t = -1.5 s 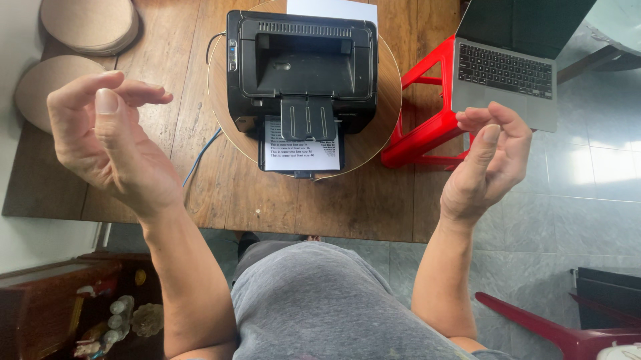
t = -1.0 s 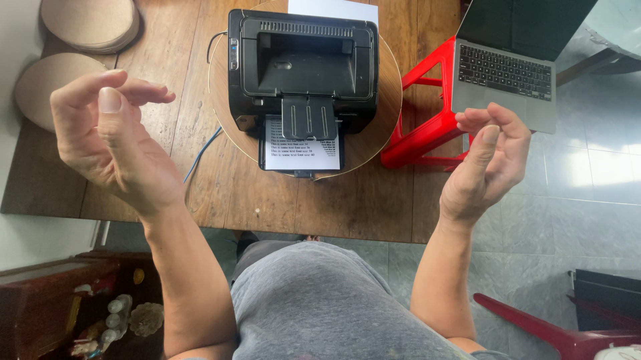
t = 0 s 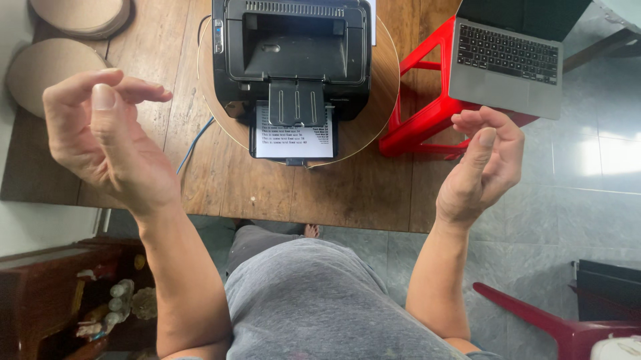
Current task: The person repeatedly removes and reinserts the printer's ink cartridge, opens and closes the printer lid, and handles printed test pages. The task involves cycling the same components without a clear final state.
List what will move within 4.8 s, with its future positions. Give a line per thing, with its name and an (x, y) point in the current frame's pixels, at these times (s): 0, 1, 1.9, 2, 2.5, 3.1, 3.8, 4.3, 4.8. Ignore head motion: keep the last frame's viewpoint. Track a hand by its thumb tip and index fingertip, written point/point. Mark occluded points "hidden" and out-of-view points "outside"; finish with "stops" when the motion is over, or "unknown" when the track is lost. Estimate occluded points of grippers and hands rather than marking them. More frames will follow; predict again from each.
left hand: (104, 91)/(121, 88) (61, 20)/(87, 22) outside outside outside outside outside outside outside
right hand: (487, 130)/(479, 116) (480, 139)/(467, 131) (386, 137)/(388, 134) (387, 135)/(388, 133) (393, 137)/(393, 132) (407, 138)/(405, 134) (386, 119)/(391, 113) (368, 118)/(374, 111) (364, 122)/(370, 114)

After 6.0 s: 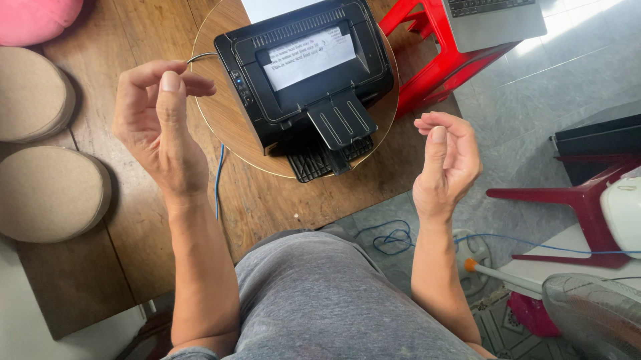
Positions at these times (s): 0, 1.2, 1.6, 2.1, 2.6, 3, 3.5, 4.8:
printed test page: (309, 57) (309, 57) (309, 57) (309, 57) (309, 57) (309, 57) (309, 57) (397, 131)
left hand: (170, 77)/(180, 71) (173, 79)/(182, 73) (196, 80)/(207, 76) (278, 128)/(266, 126) (291, 134)/(273, 135) (269, 130)/(270, 135) (268, 135)/(272, 144) (305, 136)/(302, 145)
right hand: (437, 129)/(431, 118) (435, 134)/(428, 126) (433, 117)/(428, 112) (419, 87)/(416, 87) (404, 91)/(405, 92) (402, 91)/(403, 93) (399, 98)/(397, 101) (388, 110)/(390, 111)

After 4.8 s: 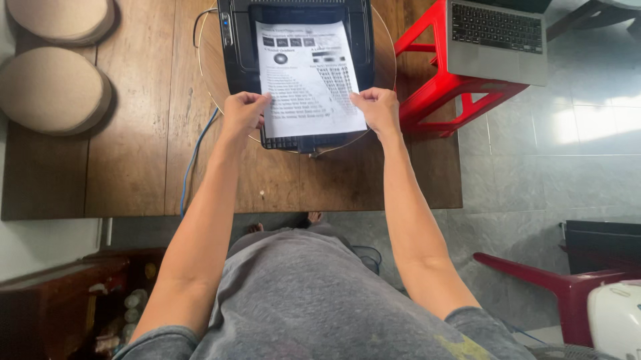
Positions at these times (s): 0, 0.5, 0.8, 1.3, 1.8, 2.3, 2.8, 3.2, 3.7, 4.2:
printed test page: (309, 80) (368, 88) (428, 171) (419, 180) (321, 161) (298, 141) (295, 138) (300, 139) (296, 128) (300, 139)
left hand: (266, 94)/(264, 104) (307, 149)/(302, 151) (369, 207)/(368, 198) (363, 212)/(359, 207) (287, 186)/(284, 184) (268, 166)/(265, 164) (265, 158)/(261, 156) (270, 166)/(264, 156) (267, 149)/(259, 141) (269, 158)/(259, 147)
right hand: (352, 94)/(357, 98) (412, 150)/(414, 150) (436, 222)/(437, 218) (430, 227)/(430, 224) (359, 188)/(359, 188) (334, 161)/(334, 162) (332, 152)/(331, 153) (339, 158)/(338, 160) (330, 131)/(329, 134) (337, 153)/(334, 160)

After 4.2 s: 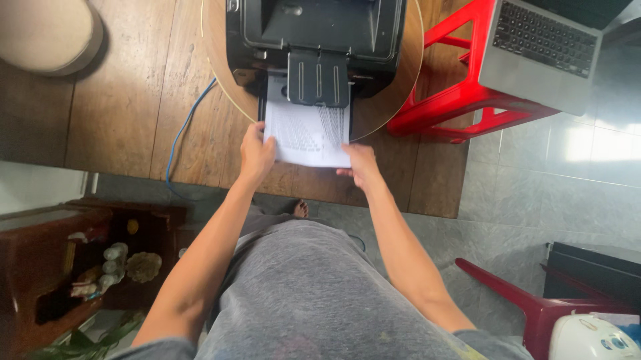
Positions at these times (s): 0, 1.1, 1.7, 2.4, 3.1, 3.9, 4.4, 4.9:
black printer lid: (320, 22) (320, 22) (320, 22) (320, 22) (320, 22) (327, 12) outside outside
left hand: (270, 137)/(262, 123) (275, 136)/(267, 122) (272, 125)/(269, 118) (272, 127)/(269, 115) (252, 112)/(250, 109) (274, 39)/(265, 43) (271, 29)/(264, 24) outside
right hand: (343, 144)/(338, 151) (345, 136)/(340, 139) (345, 122)/(346, 124) (348, 126)/(352, 126) (371, 133)/(370, 135) (373, 79)/(384, 64) (370, 78)/(378, 66) (368, 80)/(377, 65)

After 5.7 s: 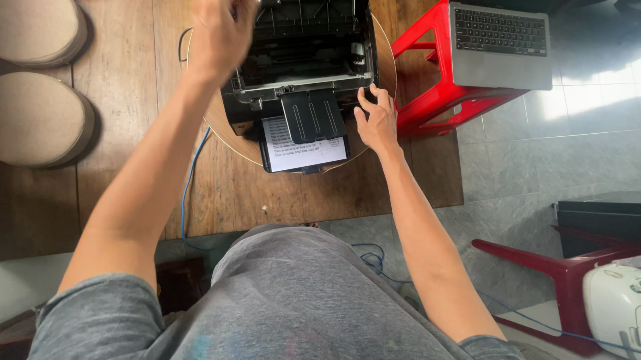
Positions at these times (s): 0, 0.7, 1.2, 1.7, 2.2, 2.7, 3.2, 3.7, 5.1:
black toner cartridge: (301, 62) (297, 61) (297, 62) (298, 62) (297, 62) (301, 65) (306, 65) (313, 64) (139, 174)
right hand: (356, 112)/(358, 91) (356, 110)/(358, 89) (346, 106)/(360, 96) (344, 105)/(362, 93) (345, 106)/(364, 94) (346, 107)/(366, 95) (348, 107)/(367, 96) (350, 105)/(368, 94) (379, 145)/(386, 135)

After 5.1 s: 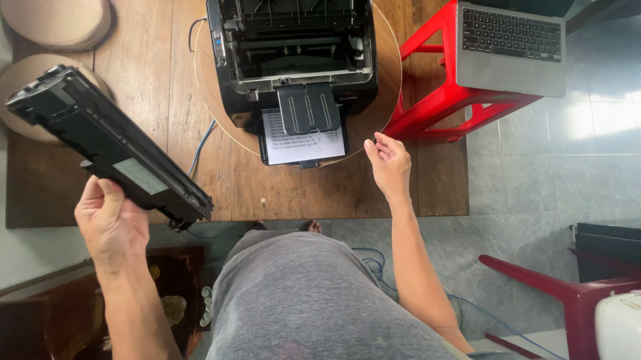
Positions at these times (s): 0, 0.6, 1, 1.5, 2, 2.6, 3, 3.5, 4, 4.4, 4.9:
black toner cartridge: (115, 148) (220, 76) (302, 48) (301, 56) (303, 56) (300, 60) (300, 58) (298, 60) stops
left hand: (108, 179)/(121, 172) (198, 91)/(206, 75) (312, 53)/(306, 48) (314, 63)/(311, 59) (314, 63)/(312, 61) (308, 65)/(306, 62) (312, 63)/(308, 63) (312, 66)/(300, 75) (320, 70)/(307, 58) (324, 70)/(309, 56) (320, 65)/(301, 55)
right hand: (367, 142)/(377, 133) (331, 118)/(338, 103) (356, 95)/(374, 83) (346, 99)/(385, 80) (344, 100)/(380, 81) (342, 98)/(380, 81) (343, 97)/(375, 87) stops

